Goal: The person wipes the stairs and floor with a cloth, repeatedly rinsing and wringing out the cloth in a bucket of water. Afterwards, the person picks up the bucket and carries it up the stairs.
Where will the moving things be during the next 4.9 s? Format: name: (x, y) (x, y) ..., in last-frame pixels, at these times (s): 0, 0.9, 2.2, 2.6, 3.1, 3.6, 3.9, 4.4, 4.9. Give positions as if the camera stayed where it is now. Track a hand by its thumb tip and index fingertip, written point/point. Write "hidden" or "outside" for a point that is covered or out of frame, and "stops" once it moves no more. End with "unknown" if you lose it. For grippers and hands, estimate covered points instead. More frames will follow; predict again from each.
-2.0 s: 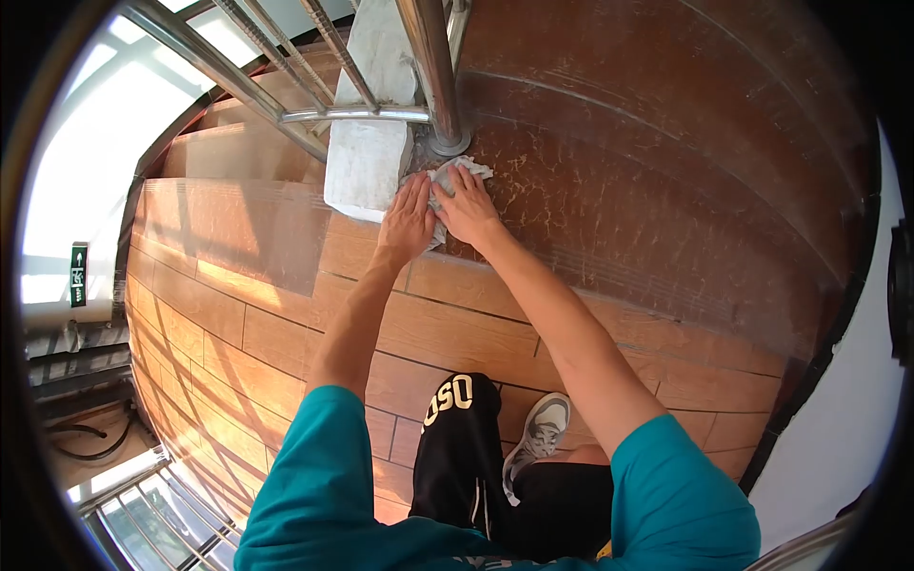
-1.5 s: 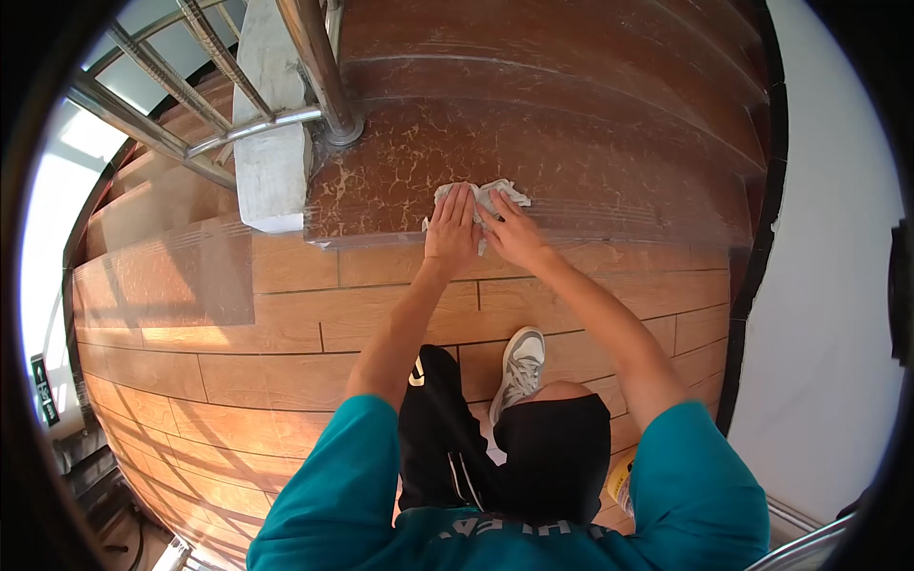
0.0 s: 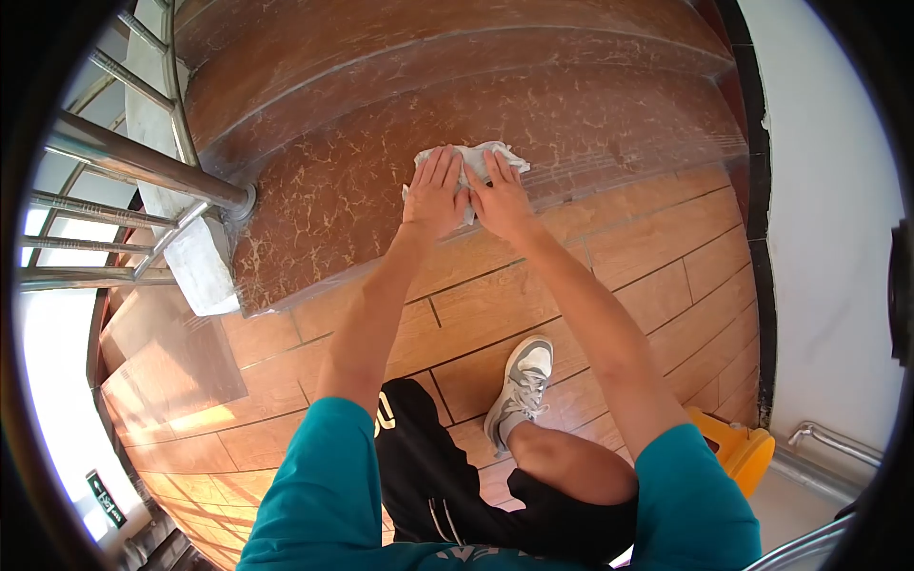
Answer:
white cleaning cloth: (466, 167) (480, 122) (538, 87) (540, 86) (574, 146) (591, 116) (591, 102) stops
left hand: (461, 187)/(456, 154) (479, 139)/(470, 111) (539, 101)/(529, 78) (541, 99)/(534, 75) (576, 169)/(566, 137) (589, 126)/(583, 100) (591, 117)/(587, 94) (586, 116)/(580, 90) (587, 114)/(581, 87)
right hand: (472, 191)/(466, 166) (492, 141)/(483, 119) (543, 97)/(538, 80) (547, 98)/(542, 81) (579, 169)/(572, 143) (596, 127)/(592, 108) (593, 120)/(592, 100) (593, 119)/(589, 100) (590, 120)/(584, 99)

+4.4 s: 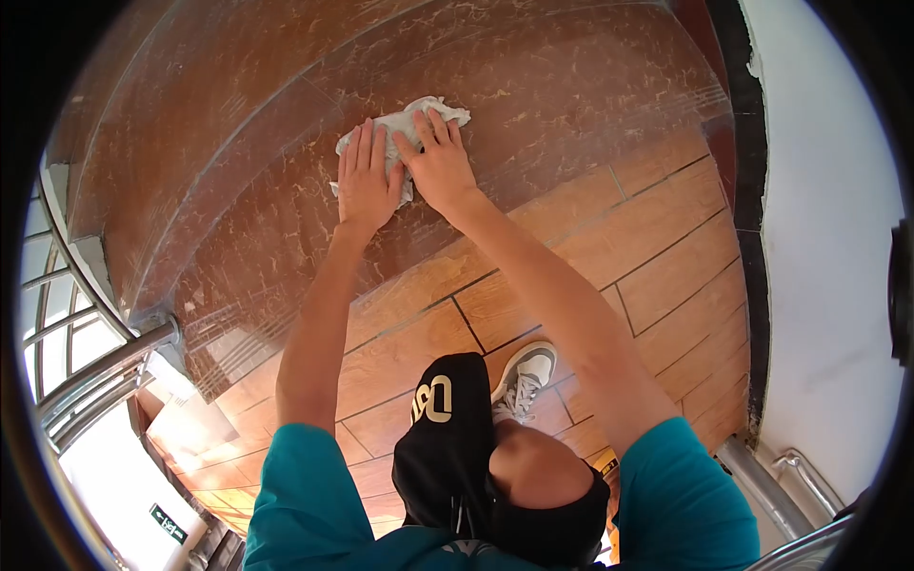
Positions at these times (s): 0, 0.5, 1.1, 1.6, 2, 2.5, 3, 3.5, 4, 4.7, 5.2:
white cleaning cloth: (397, 138) (397, 136) (398, 117) (440, 166) (496, 136) (519, 42) (548, 132) (553, 143) (599, 66) (576, 45) (598, 124)
left hand: (399, 161)/(382, 127) (399, 158)/(383, 121) (403, 134)/(389, 99) (452, 203)/(432, 165) (506, 157)/(488, 120) (518, 58)/(511, 28) (546, 159)/(538, 119) (554, 171)/(543, 131) (600, 85)/(592, 52) (578, 59)/(563, 30) (598, 148)/(589, 109)
right hand: (413, 158)/(402, 133) (414, 158)/(397, 131) (413, 131)/(401, 108) (465, 197)/(450, 175) (513, 160)/(499, 131) (527, 54)/(518, 33) (555, 157)/(548, 128) (561, 168)/(555, 140) (607, 84)/(602, 61) (588, 61)/(579, 41) (610, 147)/(602, 124)

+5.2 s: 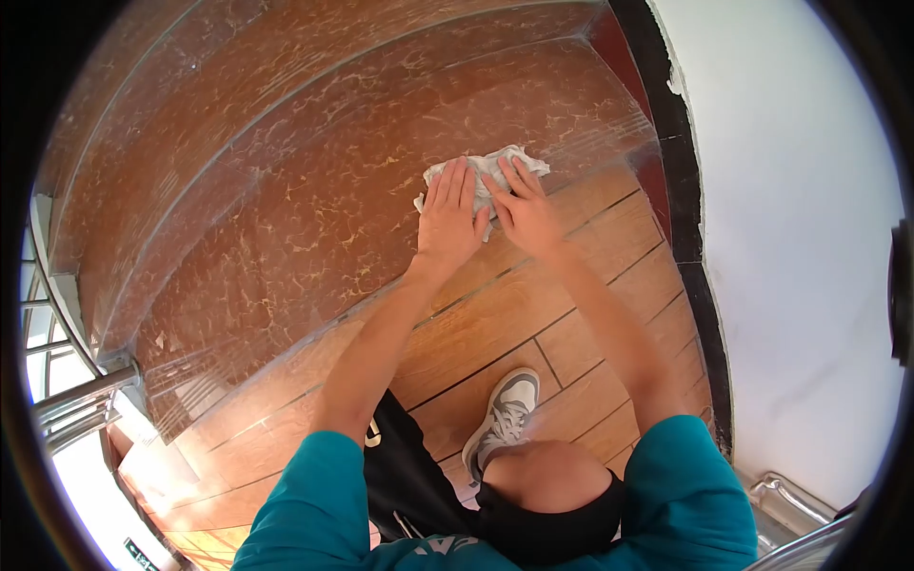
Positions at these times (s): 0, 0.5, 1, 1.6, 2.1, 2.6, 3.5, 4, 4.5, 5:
white cleaning cloth: (481, 180) (489, 176) (496, 170) (516, 170) (535, 143) (591, 79) (587, 68) (513, 55) (511, 58) (573, 38)
left hand: (482, 205)/(470, 166) (490, 206)/(479, 165) (493, 201)/(485, 158) (508, 190)/(517, 150) (521, 166)/(516, 132) (578, 88)/(581, 68) (574, 72)/(576, 53) (507, 79)/(501, 55) (504, 93)/(503, 68) (575, 59)/(569, 46)
right hand: (498, 202)/(486, 179) (498, 205)/(493, 177) (500, 205)/(495, 174) (513, 195)/(521, 171) (532, 172)/(545, 150) (587, 102)/(597, 85) (586, 89)/(592, 77) (513, 66)/(510, 55) (517, 67)/(514, 58) (573, 46)/(577, 43)

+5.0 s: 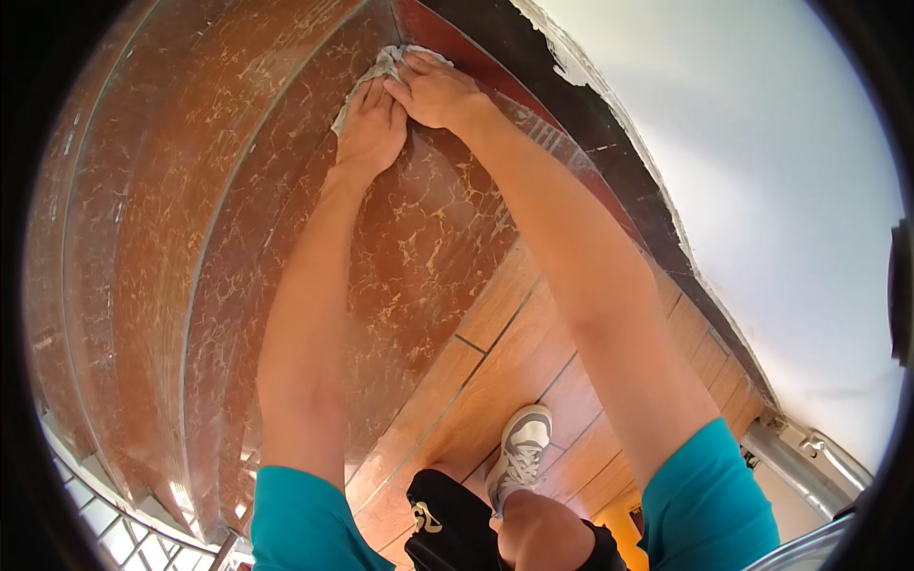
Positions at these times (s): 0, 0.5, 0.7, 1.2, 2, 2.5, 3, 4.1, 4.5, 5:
white cleaning cloth: (384, 69) (482, 160) (453, 248) (380, 354) (421, 234) (262, 363) (273, 369) (450, 209) (439, 85) (409, 67)
left hand: (402, 104)/(389, 80) (499, 215)/(488, 178) (473, 310)/(463, 270) (401, 397)/(385, 368) (437, 297)/(422, 261) (292, 401)/(268, 380) (295, 396)/(276, 379) (455, 264)/(451, 228) (456, 128)/(443, 98) (419, 100)/(406, 76)
right hand: (388, 84)/(400, 64) (506, 203)/(510, 169) (479, 295)/(482, 256) (400, 397)/(396, 358) (438, 257)/(446, 227) (285, 354)/(269, 343) (305, 378)/(289, 367) (478, 244)/(473, 219) (471, 110)/(462, 89) (445, 98)/(437, 67)

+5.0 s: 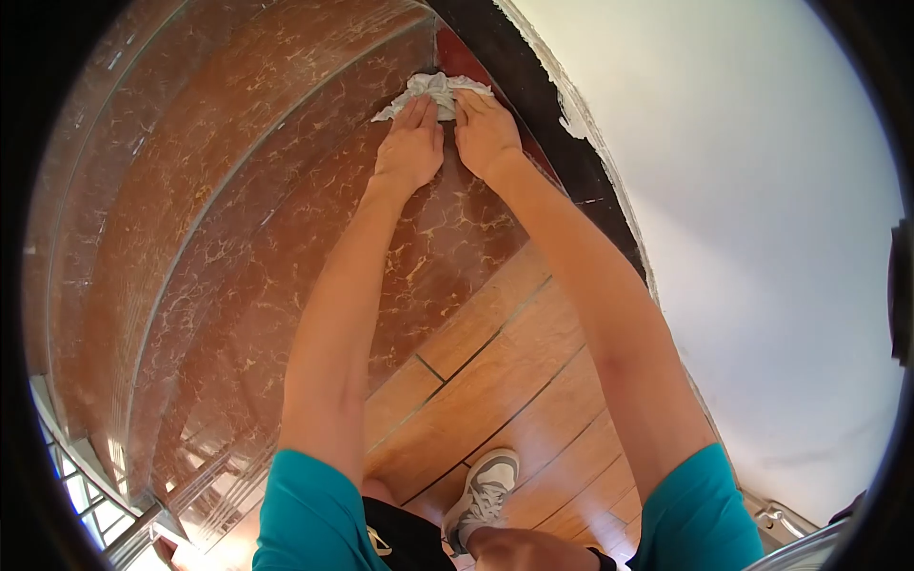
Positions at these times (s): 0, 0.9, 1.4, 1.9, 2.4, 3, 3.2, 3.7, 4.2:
white cleaning cloth: (437, 94) (431, 287) (416, 319) (470, 260) (424, 407) (504, 413) (513, 391) (569, 291) (505, 362)
left hand: (438, 126)/(432, 102) (401, 328)/(422, 309) (405, 365)/(421, 343) (441, 311)/(467, 285) (391, 441)/(414, 427) (464, 440)/(474, 420) (487, 421)/(489, 396) (538, 298)/(540, 270) (466, 376)/(472, 349)
right hand: (461, 130)/(460, 101) (455, 308)/(461, 298) (439, 347)/(441, 330) (490, 277)/(496, 261) (451, 416)/(459, 409) (514, 430)/(518, 416) (498, 415)/(506, 393) (552, 323)/(561, 298) (485, 409)/(500, 380)

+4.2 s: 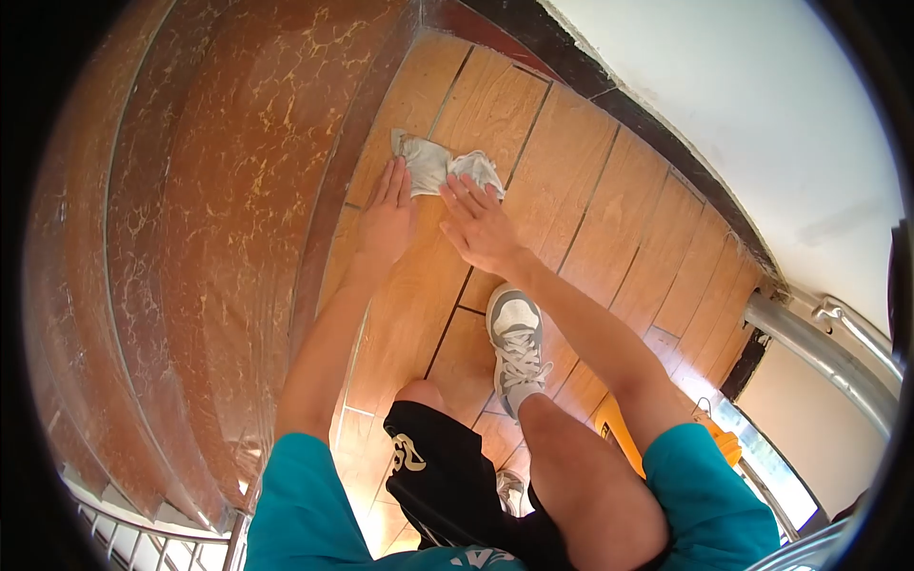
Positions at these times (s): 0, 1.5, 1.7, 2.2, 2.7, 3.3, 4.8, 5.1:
white cleaning cloth: (444, 168) (444, 196) (449, 191) (438, 262) (486, 187) (554, 233) (602, 396) (666, 530)
left hand: (410, 202)/(403, 170) (438, 234)/(440, 202) (444, 228)/(446, 196) (439, 312)/(435, 280) (475, 207)/(479, 181) (543, 246)/(558, 223) (568, 417)/(586, 396) (656, 533)/(665, 519)
right hand: (446, 229)/(447, 190) (468, 243)/(459, 215) (473, 239)/(465, 207) (451, 331)/(452, 301) (496, 219)/(497, 189) (565, 261)/(568, 237) (588, 424)/(595, 415) (659, 547)/(668, 544)

